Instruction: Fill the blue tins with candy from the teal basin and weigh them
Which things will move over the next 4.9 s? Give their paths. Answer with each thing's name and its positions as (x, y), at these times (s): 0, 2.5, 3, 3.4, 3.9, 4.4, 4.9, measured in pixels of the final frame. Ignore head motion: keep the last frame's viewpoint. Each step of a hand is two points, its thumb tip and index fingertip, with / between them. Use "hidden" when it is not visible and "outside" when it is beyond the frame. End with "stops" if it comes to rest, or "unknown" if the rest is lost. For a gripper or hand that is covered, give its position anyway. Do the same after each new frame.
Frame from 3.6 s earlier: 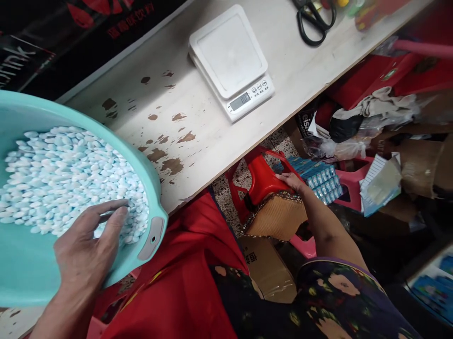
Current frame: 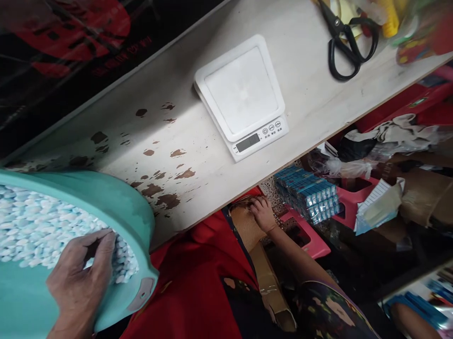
blue candy tin: hidden hidden hidden hidden hidden (198, 214) (75, 298)
left hand: (109, 241)/(109, 235) (128, 236)/(133, 224) (117, 240)/(87, 228) (137, 235)/(124, 217) (87, 266)/(88, 245) unknown
right hand: (250, 210)/(247, 207) (268, 187)/(270, 181) unknown

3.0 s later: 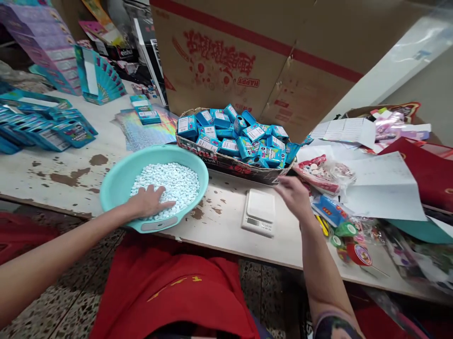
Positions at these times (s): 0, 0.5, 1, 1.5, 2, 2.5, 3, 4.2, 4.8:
blue candy tin: hidden (263, 158) (259, 184) (219, 218) (216, 186) (173, 180) (174, 179) (188, 175) (189, 169)
left hand: (174, 202)/(163, 191) (185, 206)/(183, 199) (178, 193)/(177, 191) unknown
right hand: (276, 185)/(278, 179) (253, 165)/(261, 160) (273, 176)/(263, 168) (240, 201)/(218, 199) (224, 173)/(211, 172) (162, 184)/(170, 175) (162, 186)/(171, 176) (179, 175)/(189, 166) (183, 167)/(194, 160)

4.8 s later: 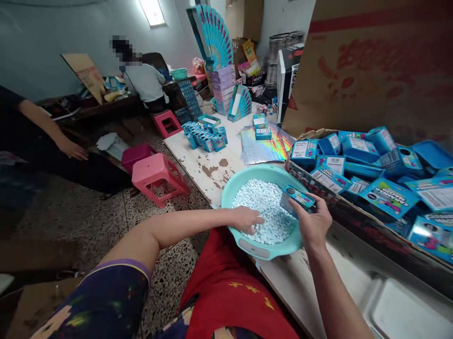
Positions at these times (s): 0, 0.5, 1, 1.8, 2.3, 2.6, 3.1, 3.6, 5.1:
blue candy tin: (297, 202) (274, 210) (273, 205) (274, 208) (275, 213) (274, 212) (283, 214) (286, 217) outside
left hand: (257, 233)/(261, 227) (267, 179)/(263, 179) (275, 179)/(268, 178) (276, 175)/(272, 181) (278, 181)/(273, 187) (277, 181)/(272, 187) (259, 222)/(254, 208) (261, 184)/(259, 194) unknown
right hand: (293, 198)/(306, 193) (268, 212)/(276, 204) (266, 208)/(274, 200) (268, 208)/(275, 201) (270, 212)/(277, 204) (269, 214)/(276, 205) (280, 215)/(290, 206) (282, 217)/(291, 208) outside

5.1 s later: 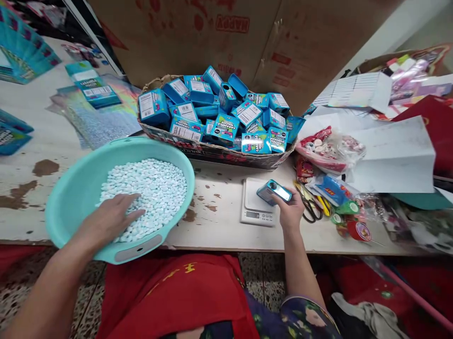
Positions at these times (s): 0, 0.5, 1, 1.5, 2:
blue candy tin: (275, 194) (266, 189) (266, 189) (266, 188) (27, 166)
right hand: (272, 194)/(282, 188) (307, 197)/(300, 195) (294, 197)/(295, 197) (262, 190)/(270, 186) (172, 152)/(175, 133)

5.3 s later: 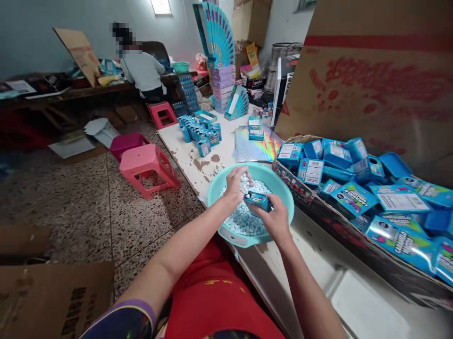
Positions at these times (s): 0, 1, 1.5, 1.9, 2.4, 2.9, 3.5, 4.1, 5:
blue candy tin: (258, 202) hidden hidden (278, 201) (270, 197) (251, 204) (253, 204) (255, 201) (266, 203)

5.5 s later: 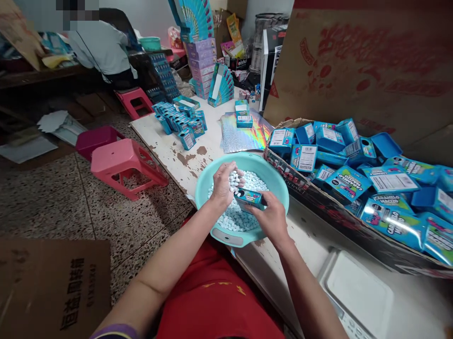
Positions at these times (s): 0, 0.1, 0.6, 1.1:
left hand: (239, 161)/(237, 170) (240, 160)/(238, 174) (254, 168)/(246, 184) (239, 153)/(239, 173)

